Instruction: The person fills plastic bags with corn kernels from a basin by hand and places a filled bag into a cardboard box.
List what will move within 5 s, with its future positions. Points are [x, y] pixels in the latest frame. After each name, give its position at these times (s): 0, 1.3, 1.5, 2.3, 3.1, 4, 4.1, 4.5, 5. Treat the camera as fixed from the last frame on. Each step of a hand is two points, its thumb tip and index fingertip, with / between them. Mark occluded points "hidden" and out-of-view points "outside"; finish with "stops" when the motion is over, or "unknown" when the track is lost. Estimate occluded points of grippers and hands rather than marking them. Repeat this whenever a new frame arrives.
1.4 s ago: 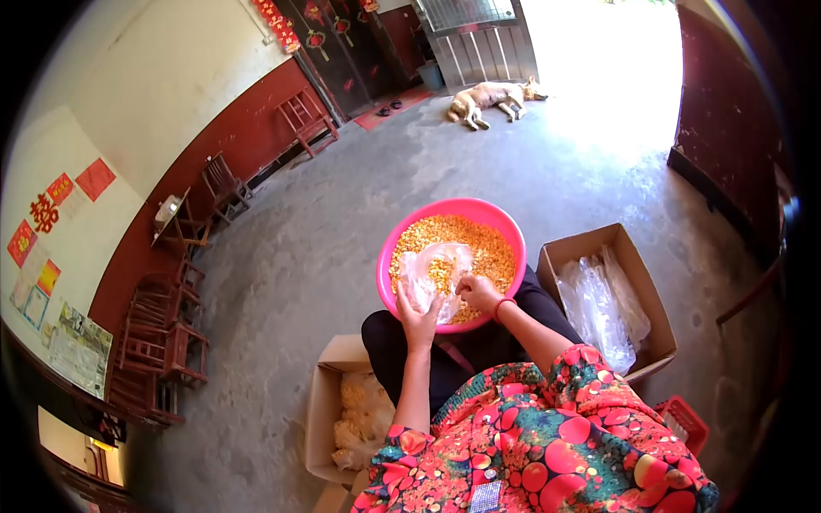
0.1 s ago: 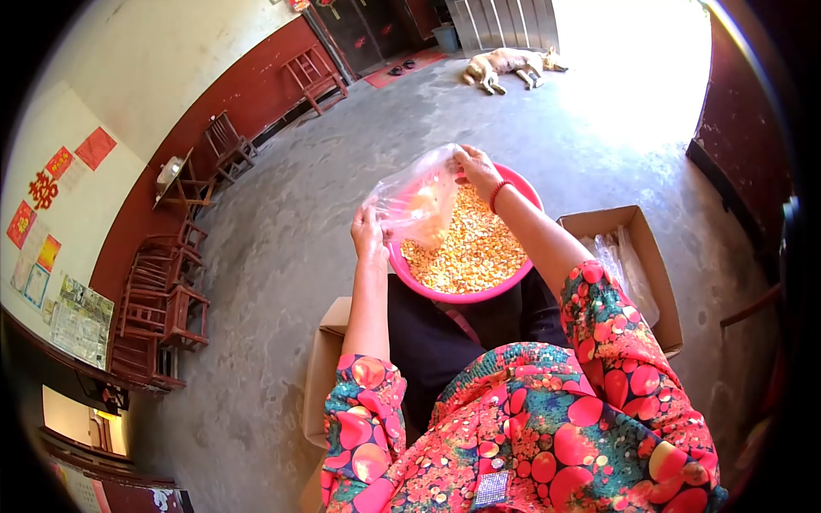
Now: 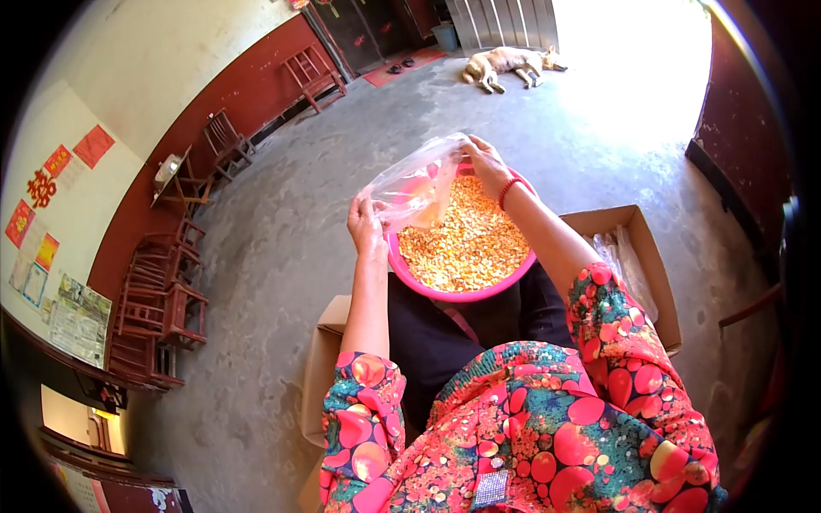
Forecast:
clear plastic bag with corn kernels: [414, 190] [457, 227] [457, 233] [466, 230] [468, 227] [461, 231] [461, 229] [465, 239] [467, 235]
left hand: [365, 195]/[371, 191] [412, 235]/[423, 232] [410, 232]/[421, 229] [434, 253]/[432, 238] [454, 258]/[431, 228] [459, 266]/[434, 230] [458, 266]/[435, 232] [452, 261]/[425, 229] [452, 264]/[426, 231]
right hand: [461, 139]/[451, 142] [452, 253]/[446, 249] [460, 272]/[462, 267] [470, 274]/[471, 282] [465, 283]/[467, 279] [469, 218]/[460, 220] [460, 220]/[453, 216] [495, 235]/[491, 232] [485, 271]/[484, 267]

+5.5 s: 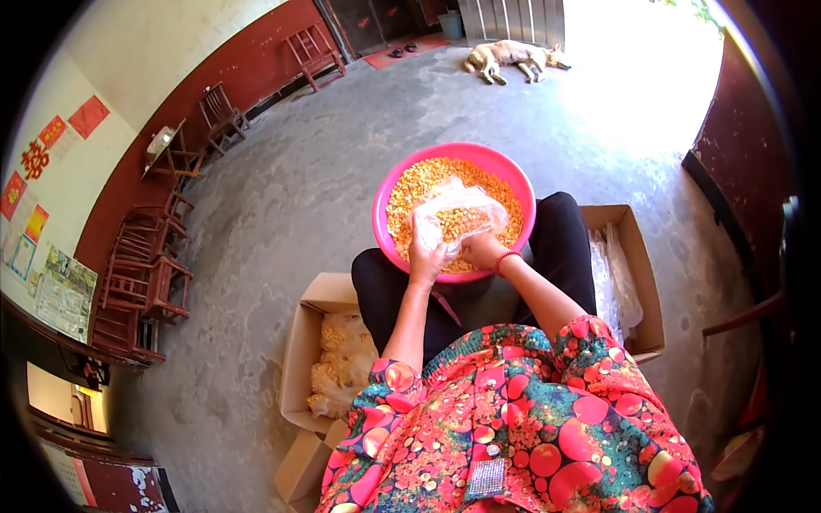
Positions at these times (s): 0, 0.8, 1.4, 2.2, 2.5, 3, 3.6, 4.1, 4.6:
right hand: [464, 253]/[464, 251] [479, 215]/[474, 212] [460, 218]/[454, 209] [456, 258]/[462, 254] [461, 247]/[465, 247] [477, 219]/[472, 224] [484, 213]/[479, 210] [482, 221]/[474, 214] [482, 228]/[478, 214]

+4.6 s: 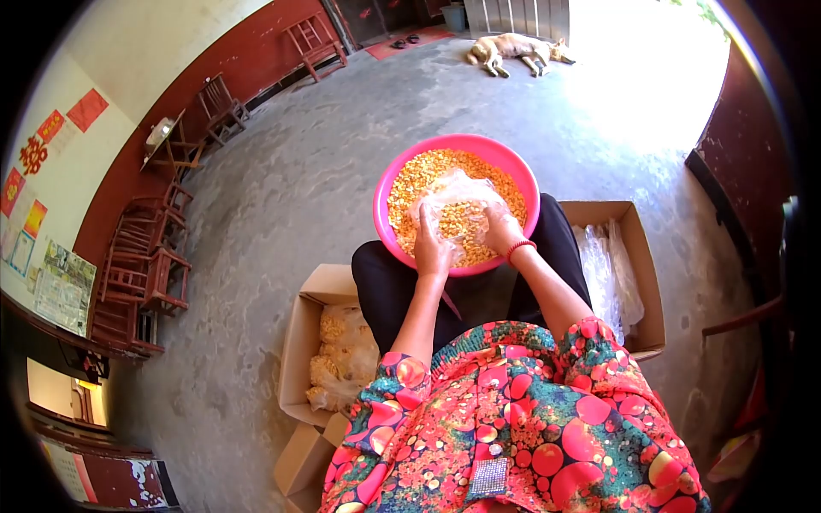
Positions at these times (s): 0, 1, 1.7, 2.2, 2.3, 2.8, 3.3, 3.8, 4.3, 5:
left hand: [446, 234]/[423, 201] [427, 230]/[407, 203] [432, 237]/[431, 209] [450, 241]/[430, 204] [449, 241]/[429, 203] [448, 238]/[428, 202] [441, 234]/[426, 203] [439, 231]/[428, 203] [456, 241]/[439, 206] [451, 241]/[438, 207]
right hand: [485, 221]/[481, 207] [481, 234]/[477, 227] [492, 229]/[494, 229] [481, 240]/[483, 236] [477, 245]/[480, 239] [475, 236]/[476, 237] [466, 201]/[464, 207] [476, 244]/[479, 243] [468, 252]/[476, 246] [476, 222]/[476, 227]

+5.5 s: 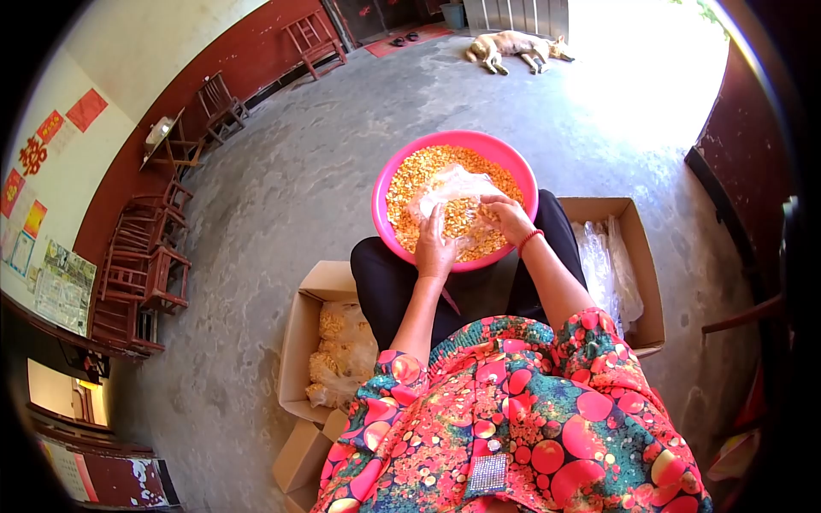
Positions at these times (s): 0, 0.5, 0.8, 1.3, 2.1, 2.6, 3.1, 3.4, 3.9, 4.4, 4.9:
left hand: [447, 236]/[438, 202] [434, 232]/[423, 199] [426, 229]/[411, 197] [434, 234]/[441, 207] [454, 235]/[426, 205] [449, 241]/[455, 226] [451, 234]/[435, 203] [444, 228]/[437, 208] [458, 236]/[440, 207] stops
right hand: [488, 207]/[482, 196] [479, 223]/[475, 220] [472, 237]/[474, 232] [480, 218]/[478, 212] [471, 242]/[478, 243] [480, 237]/[482, 235] [471, 240]/[473, 235] [471, 245]/[474, 239] [480, 205]/[476, 205] [474, 210]/[470, 215] [464, 250]/[470, 245]

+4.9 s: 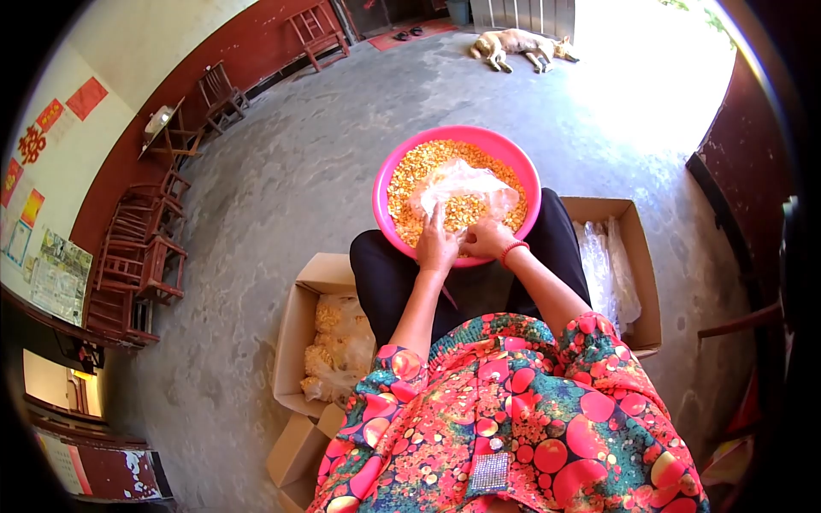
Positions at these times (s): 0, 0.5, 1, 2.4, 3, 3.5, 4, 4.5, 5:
left hand: [454, 230]/[436, 200] [453, 231]/[437, 200] [461, 232]/[438, 203] [431, 223]/[423, 200] [432, 215]/[427, 201] [447, 231]/[431, 200] stops
right hand: [465, 246]/[471, 241] [463, 249]/[469, 242] [479, 211]/[474, 209] [486, 219]/[487, 222] [481, 226]/[485, 227] [481, 202]/[483, 202] [480, 240]/[478, 238] [469, 244]/[469, 241] [452, 252]/[463, 245]

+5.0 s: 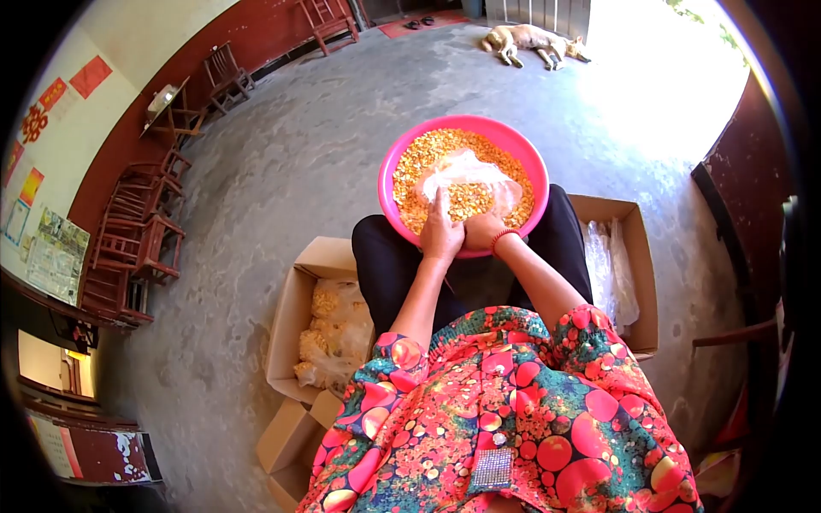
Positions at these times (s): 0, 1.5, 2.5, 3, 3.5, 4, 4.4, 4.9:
left hand: [458, 221]/[437, 186] [455, 223]/[439, 188] [465, 223]/[439, 188] [475, 224]/[439, 188] [456, 222]/[439, 186] [473, 222]/[440, 186] stops
right hand: [456, 241]/[468, 235] [498, 198]/[495, 199] [494, 223]/[496, 222] [485, 188]/[486, 190] [500, 222]/[501, 219] [486, 232]/[492, 223] [488, 226]/[491, 224] [486, 214]/[483, 219]

